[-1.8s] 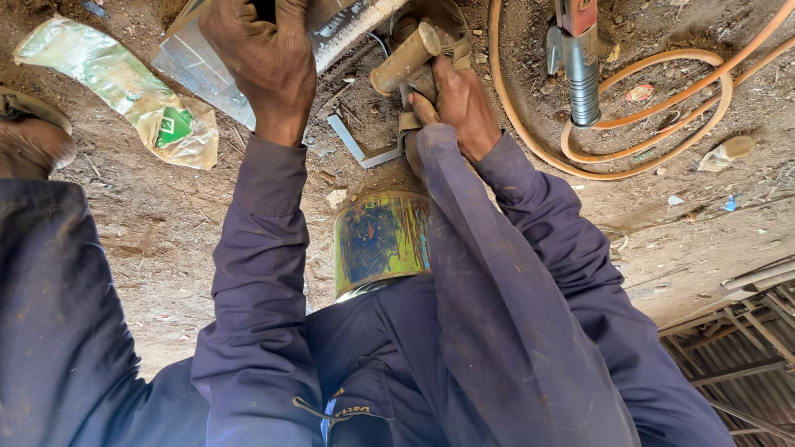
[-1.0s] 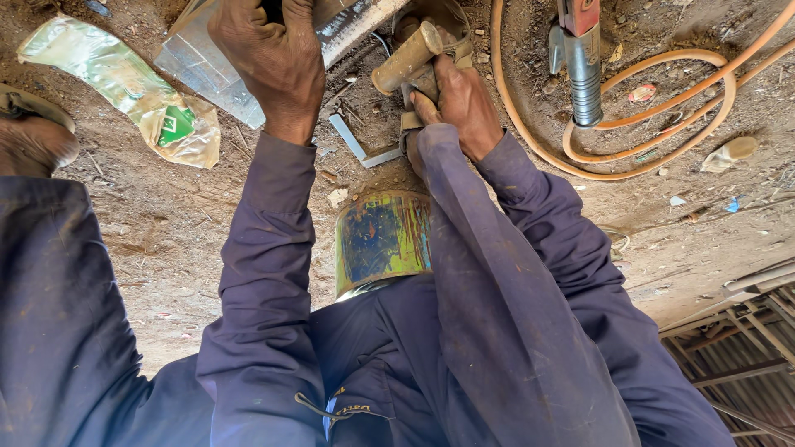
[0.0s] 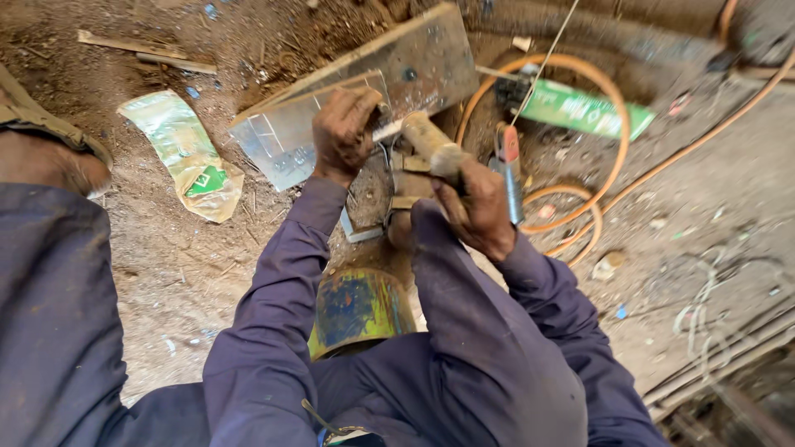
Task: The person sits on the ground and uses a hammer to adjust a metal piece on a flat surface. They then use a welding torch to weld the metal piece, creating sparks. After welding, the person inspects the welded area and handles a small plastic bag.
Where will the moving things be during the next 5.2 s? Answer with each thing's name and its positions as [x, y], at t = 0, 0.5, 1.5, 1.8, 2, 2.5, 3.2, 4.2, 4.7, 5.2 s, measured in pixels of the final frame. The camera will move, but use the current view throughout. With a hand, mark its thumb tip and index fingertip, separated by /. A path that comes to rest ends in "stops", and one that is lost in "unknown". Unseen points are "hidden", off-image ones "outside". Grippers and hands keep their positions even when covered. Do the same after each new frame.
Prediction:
metal hammer: [441, 155] [646, 323] [392, 166] [395, 162] [397, 159] [399, 161] [396, 160] [393, 161] stops
small steel chisel: [371, 114] [366, 112] [195, 128] [349, 132] [365, 136] [364, 140] [358, 130] [257, 134] [275, 117] [281, 115]
chalk-marked rectangular metal piece: [311, 118] [311, 118] [311, 118] [311, 118] [311, 118] [311, 118] [311, 118] [345, 94] [357, 89] [357, 89]
left hand: [371, 108]/[378, 93] [370, 96]/[376, 90] [206, 107]/[209, 115] [347, 134]/[350, 114] [359, 142]/[360, 88] [355, 149]/[360, 93] [343, 125]/[353, 107] [274, 122]/[265, 128] [285, 113]/[277, 113] [292, 113]/[286, 111]
right hand: [436, 179]/[443, 173] [514, 226]/[528, 207] [391, 195]/[401, 179] [391, 189]/[405, 174] [391, 188]/[404, 178] [395, 192]/[410, 184] [391, 190]/[411, 181] [387, 187]/[405, 170] [389, 186]/[404, 171] [389, 188]/[405, 179]

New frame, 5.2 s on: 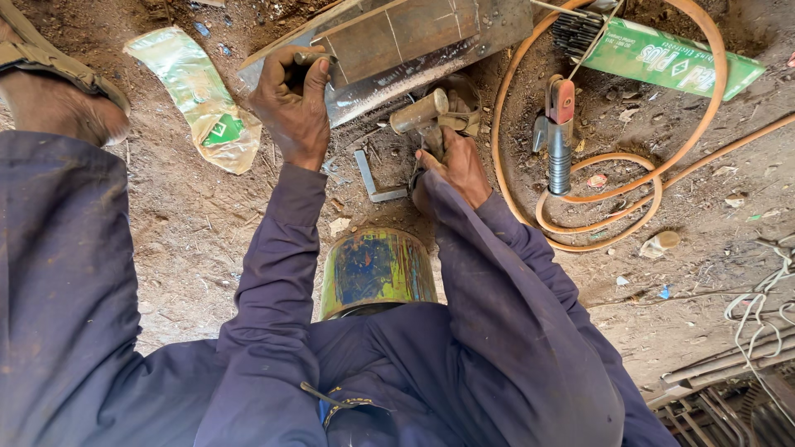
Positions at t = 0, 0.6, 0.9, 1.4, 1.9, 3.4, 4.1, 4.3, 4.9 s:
metal hammer: [425, 120] [426, 120] [426, 120] [427, 120] [427, 119] [416, 130] [459, 84] [445, 109] [409, 116]
small steel chisel: [311, 60] [311, 60] [311, 60] [312, 60] [314, 62] [346, 78] [282, 68] [260, 59] [289, 54]
left hand: [323, 57]/[316, 55] [325, 58]/[316, 56] [325, 58]/[315, 54] [326, 58]/[316, 54] [325, 58]/[314, 56] [349, 69]/[352, 61] [298, 53]/[292, 58] [285, 52]/[278, 56] [305, 56]/[301, 50]
right hand: [421, 153]/[439, 144] [421, 153]/[439, 142] [421, 153]/[440, 142] [421, 152]/[440, 141] [420, 152]/[439, 140] [422, 163]/[417, 135] [446, 127]/[452, 117] [443, 141]/[453, 139] [409, 148]/[423, 133]

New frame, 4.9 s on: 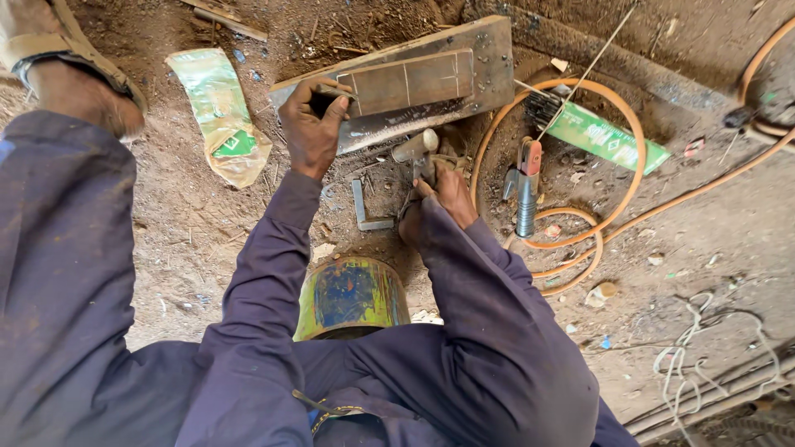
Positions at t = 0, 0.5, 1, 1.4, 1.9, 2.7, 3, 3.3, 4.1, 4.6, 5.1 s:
small steel chisel: [333, 91] [330, 97] [331, 94] [332, 94] [333, 96] [321, 87] [382, 119] [394, 133] [367, 175] [369, 192] [369, 192]
left hand: [346, 94]/[343, 89] [336, 100]/[325, 77] [344, 98]/[337, 86] [346, 97]/[339, 87] [349, 96]/[341, 88] [325, 83]/[321, 71] [386, 115]/[393, 90] [402, 128]/[410, 99] [371, 172]/[371, 180] [383, 115]/[384, 56] [373, 105]/[368, 106]

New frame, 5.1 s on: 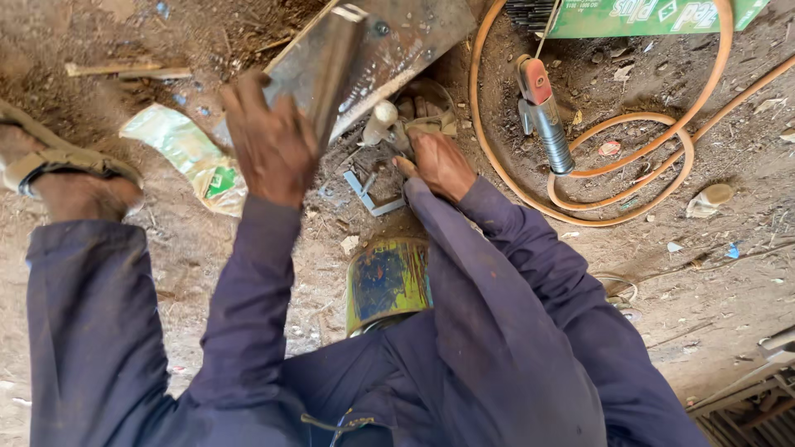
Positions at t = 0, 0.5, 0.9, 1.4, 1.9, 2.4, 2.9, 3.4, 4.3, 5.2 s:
metal hammer: [388, 127] [405, 111] [320, 38] [372, 70] [448, 95] [395, 97] [324, 47] [357, 82] [475, 144] [476, 146]
chalk-marked rectangular metal piece: [333, 77] [301, 74] [289, 80] [280, 63] [295, 85] [300, 94] [286, 76] [285, 64] [323, 146] [347, 99]
left hand: [304, 115]/[299, 119] [291, 124]/[273, 95] [322, 128]/[260, 96] [321, 118]/[257, 90] [276, 107]/[293, 72] [314, 120]/[266, 81] [332, 100]/[267, 82] [319, 91]/[263, 76] [341, 168]/[296, 109] [325, 111]/[320, 85]
right hand: [398, 163]/[416, 151] [408, 160]/[406, 136] [322, 82]/[329, 57] [366, 118]/[368, 95] [437, 139]/[447, 126] [389, 136]/[393, 110] [306, 93]/[312, 64] [356, 129]/[359, 101] [475, 163]/[483, 158] [355, 146]/[364, 110]

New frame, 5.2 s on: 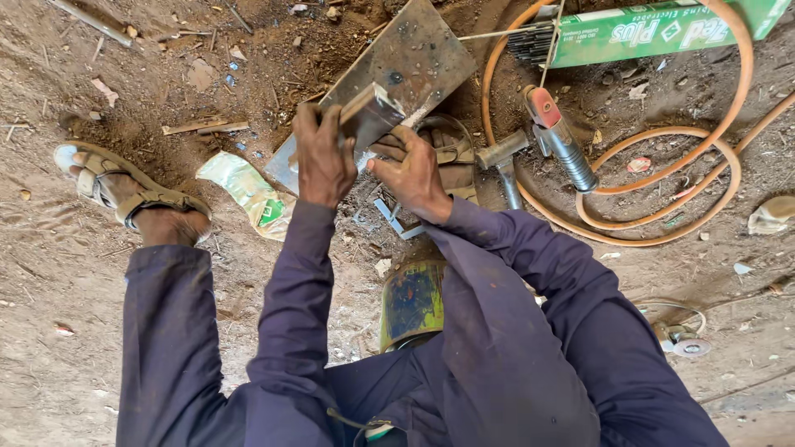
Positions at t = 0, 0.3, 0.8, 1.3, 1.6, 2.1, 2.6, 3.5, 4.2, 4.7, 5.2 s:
metal hammer: [504, 161] [504, 161] [504, 161] [504, 161] [504, 161] [504, 161] [504, 161] [484, 171] [248, 232] [265, 209] [270, 209]
chalk-marked rectangular metal piece: [360, 122] [352, 119] [344, 120] [346, 136] [348, 139] [342, 151] [359, 139] [372, 141] stops
welding electrode holder with rod and orange cable: [554, 132] [554, 132] [554, 132] [568, 111] [604, 126] [719, 168] [618, 157] [659, 151] [600, 170] [562, 170] [559, 173]
left hand: [346, 137]/[339, 114] [334, 146]/[324, 108] [367, 143]/[326, 94] [345, 165]/[310, 124] [327, 150]/[299, 130] [328, 158]/[268, 136] [333, 148]/[286, 120] [510, 170]/[517, 119] [314, 228]/[297, 214] [327, 196]/[321, 179] [327, 196]/[316, 190]
right hand: [373, 163]/[379, 131] [383, 156]/[383, 126] [531, 147]/[541, 138] [567, 126]/[585, 121] [607, 155]/[619, 145] [680, 237]/[690, 181] [602, 234]/[632, 141] [623, 227]/[673, 138] [590, 242]/[609, 151] [566, 239]/[572, 151] [569, 243]/[565, 155]

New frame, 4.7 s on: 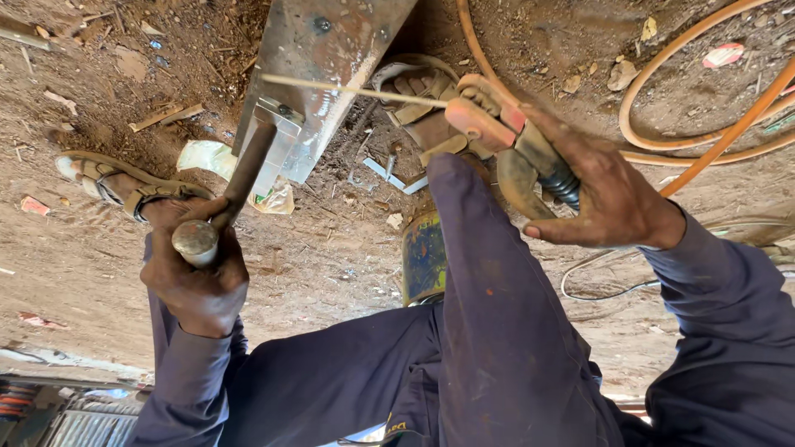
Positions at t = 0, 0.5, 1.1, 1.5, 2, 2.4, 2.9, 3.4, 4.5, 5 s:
welding electrode holder with rod and orange cable: [515, 143] [516, 147] [516, 138] [527, 130] [510, 137] [506, 137] [502, 138] [499, 139] [505, 127] [499, 134]
left hand: [229, 221]/[212, 205] [228, 221]/[212, 218] [225, 225]/[209, 218] [218, 225]/[204, 215] [221, 228]/[207, 211] [231, 234]/[205, 215] [230, 242]/[207, 216] [228, 234]/[201, 227] [218, 230]/[202, 218] [220, 228]/[203, 217]
right hand: [529, 233]/[534, 111] [534, 237]/[528, 115] [539, 223]/[529, 105] [543, 219]/[541, 97] [531, 224]/[521, 107] [528, 224]/[517, 106] [524, 222]/[512, 107] [521, 222]/[510, 104] [528, 211]/[518, 94] [523, 216]/[511, 103]

